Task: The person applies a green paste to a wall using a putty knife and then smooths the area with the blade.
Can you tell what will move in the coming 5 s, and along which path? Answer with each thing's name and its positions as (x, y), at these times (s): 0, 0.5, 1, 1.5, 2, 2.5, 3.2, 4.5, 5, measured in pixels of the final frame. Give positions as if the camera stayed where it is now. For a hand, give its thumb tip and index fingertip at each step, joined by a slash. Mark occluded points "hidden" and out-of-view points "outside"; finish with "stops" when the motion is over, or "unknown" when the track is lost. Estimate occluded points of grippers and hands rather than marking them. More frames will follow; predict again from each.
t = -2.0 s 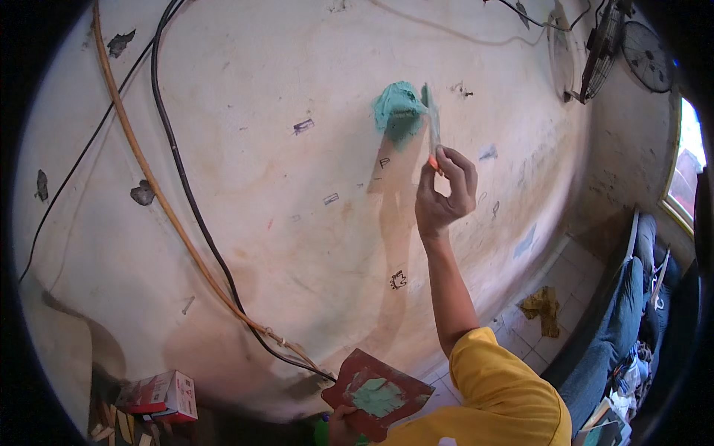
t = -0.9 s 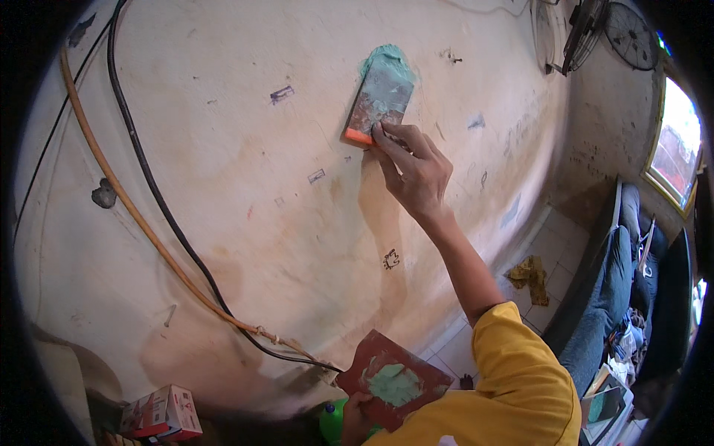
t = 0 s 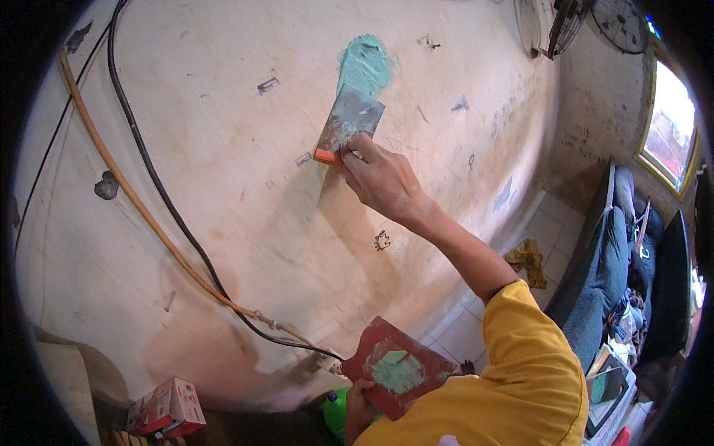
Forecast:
metal putty knife with orange grip: (349, 125) (435, 50) (413, 48) (378, 49) (367, 63) (364, 65) (364, 70) (369, 79) (356, 102)
left hand: (370, 384)/(379, 369) (370, 385)/(379, 371) (371, 383)/(378, 369) (370, 380)/(378, 366) (371, 377)/(379, 363) (373, 377)/(383, 365) (375, 373)/(385, 362) (382, 374)/(393, 361) (380, 379)/(389, 368)
right hand: (351, 170)/(352, 162) (451, 66)/(470, 57) (432, 66)/(438, 34) (410, 77)/(391, 49) (376, 99)/(357, 70) (367, 102)/(352, 77) (364, 108)/(347, 82) (381, 115)/(357, 93) (366, 138)/(342, 113)

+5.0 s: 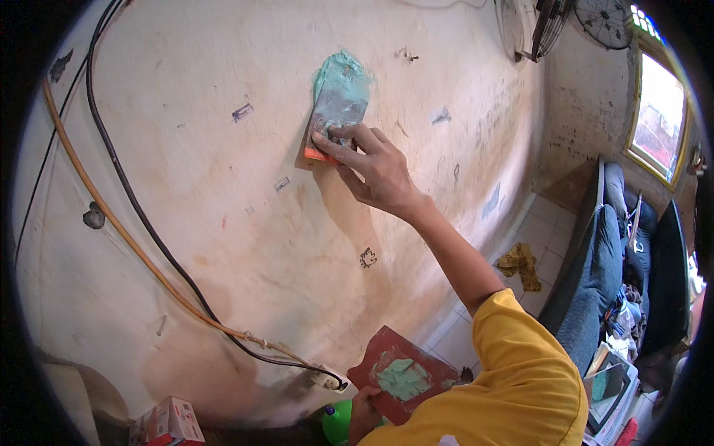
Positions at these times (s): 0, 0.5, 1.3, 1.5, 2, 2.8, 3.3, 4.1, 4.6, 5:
metal putty knife with orange grip: (335, 123) (337, 127) (390, 54) (372, 60) (345, 92) (368, 119) (406, 91) (388, 131) (353, 139) (420, 113)
right hand: (346, 159)/(320, 136) (349, 168)/(325, 143) (411, 55)/(415, 37) (395, 72)/(387, 52) (368, 106)/(355, 97) (402, 137)/(383, 142) (424, 93)/(424, 73) (402, 131)/(403, 124) (375, 144)/(376, 137) (441, 126)/(442, 114)

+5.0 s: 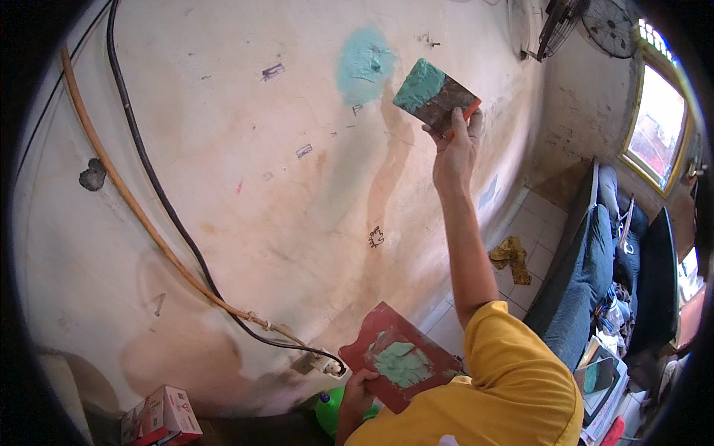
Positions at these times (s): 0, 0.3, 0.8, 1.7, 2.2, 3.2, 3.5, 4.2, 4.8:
metal putty knife with orange grip: (436, 98) (433, 234) (460, 245) (481, 199) (474, 216) (464, 202) (456, 232) (455, 200) (459, 247)
reddish-brown board with green putty: (399, 359) (406, 343) (429, 319) (427, 291) (432, 276) (430, 275) (439, 281) (456, 307) (446, 307)
left hand: (373, 373)/(378, 359) (366, 358)/(379, 336) (381, 330)/(400, 308) (396, 311)/(408, 286) (405, 303)/(412, 278) (408, 309)/(409, 284) (416, 309)/(419, 284) (420, 319)/(426, 303) (417, 318)/(420, 311)
right hand: (456, 112)/(457, 101) (460, 226)/(454, 211) (487, 244)/(488, 240) (507, 204)/(501, 194) (494, 213)/(493, 209) (477, 194)/(474, 195) (456, 214)/(447, 219) (442, 179)/(430, 179) (439, 236)/(431, 242)

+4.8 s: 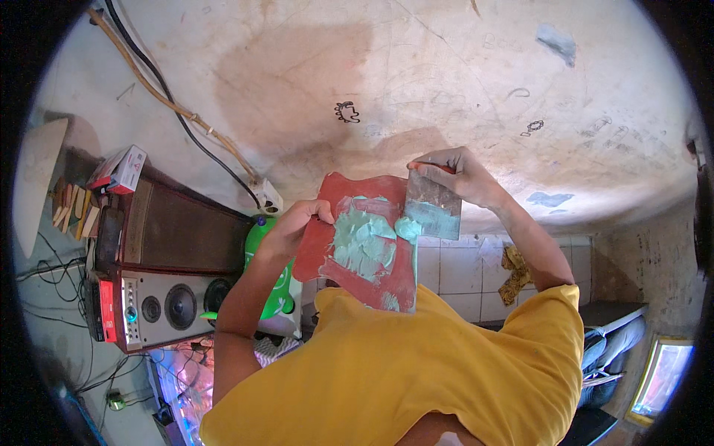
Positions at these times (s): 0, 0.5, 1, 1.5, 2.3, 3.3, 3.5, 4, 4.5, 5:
metal putty knife with orange grip: (433, 202) (431, 163) outside outside outside hidden outside hidden outside hidden
reddish-brown board with green putty: (363, 239) (346, 218) (325, 158) (250, 192) (251, 197) (406, 196) (407, 196) (404, 199) (398, 201) (393, 203)
left hand: (327, 219)/(338, 217) (291, 215)/(317, 201) (249, 166)/(273, 140) (206, 192)/(233, 163) (207, 201)/(233, 170) (343, 219)/(368, 193) (344, 217)/(370, 191) (348, 219)/(372, 197) (346, 217)/(369, 198) (346, 205)/(359, 208)
right hand: (422, 169)/(414, 168) (458, 140)/(437, 135) (541, 17)/(524, 1) outside outside unknown

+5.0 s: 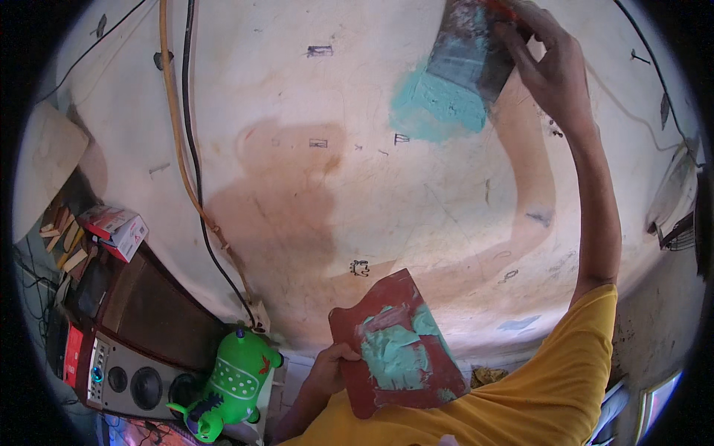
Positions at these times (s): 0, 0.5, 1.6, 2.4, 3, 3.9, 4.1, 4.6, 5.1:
metal putty knife with orange grip: (474, 45) (454, 96) (459, 9) (450, 75) (458, 292) (404, 338) (367, 344) (373, 345) (406, 324)
reddish-brown board with green putty: (395, 348) (398, 349) (398, 347) (400, 356) (356, 335) (297, 338) (308, 338) (322, 343) (309, 337)
left hand: (355, 348)/(364, 351) (356, 350)/(369, 348) (358, 349)/(369, 351) (355, 367)/(374, 354) (316, 355)/(325, 338) (260, 338)/(281, 323) (274, 340)/(297, 327) (278, 347)/(300, 332) (268, 341)/(290, 326)
right hand: (506, 24)/outside (490, 87)/(473, 48) outside (485, 62)/(473, 29) (514, 303)/(519, 293) (422, 330)/(414, 327) (393, 333)/(380, 329) (394, 330)/(385, 327) (431, 333)/(438, 339)

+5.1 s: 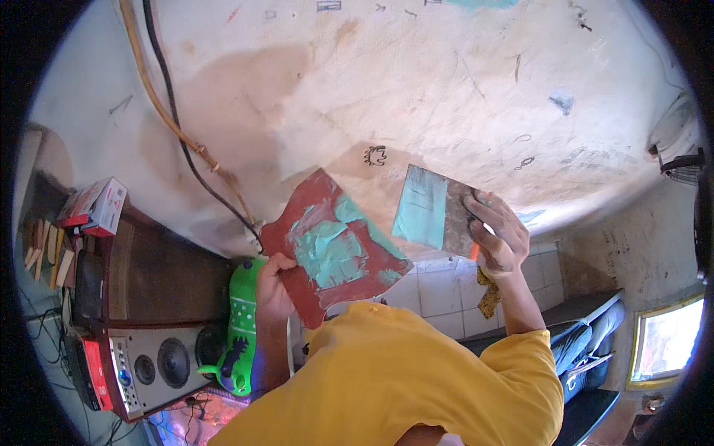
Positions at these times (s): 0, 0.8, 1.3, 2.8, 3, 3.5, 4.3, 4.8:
metal putty knife with orange grip: (440, 213) (373, 207) (420, 185) (405, 191) (395, 216) (392, 261) (570, 57) (578, 42)
reddish-brown board with green putty: (329, 248) (352, 269) (344, 263) (324, 284) (324, 276) (326, 266) (317, 265) (328, 265)
left hand: (285, 264)/(306, 240) (305, 277)/(325, 258) (295, 273)/(312, 258) (288, 263)/(300, 259) (288, 259)/(300, 256) (293, 259)/(300, 257) (268, 277)/(288, 257) (285, 276)/(302, 262)
right hand: (467, 221)/(478, 227) (392, 180)/(386, 191) (435, 173)/(423, 178) (408, 157)/(402, 152) (399, 184)/(392, 178) (395, 232)/(389, 228) (598, 95)/(587, 75) (584, 83)/(593, 70)

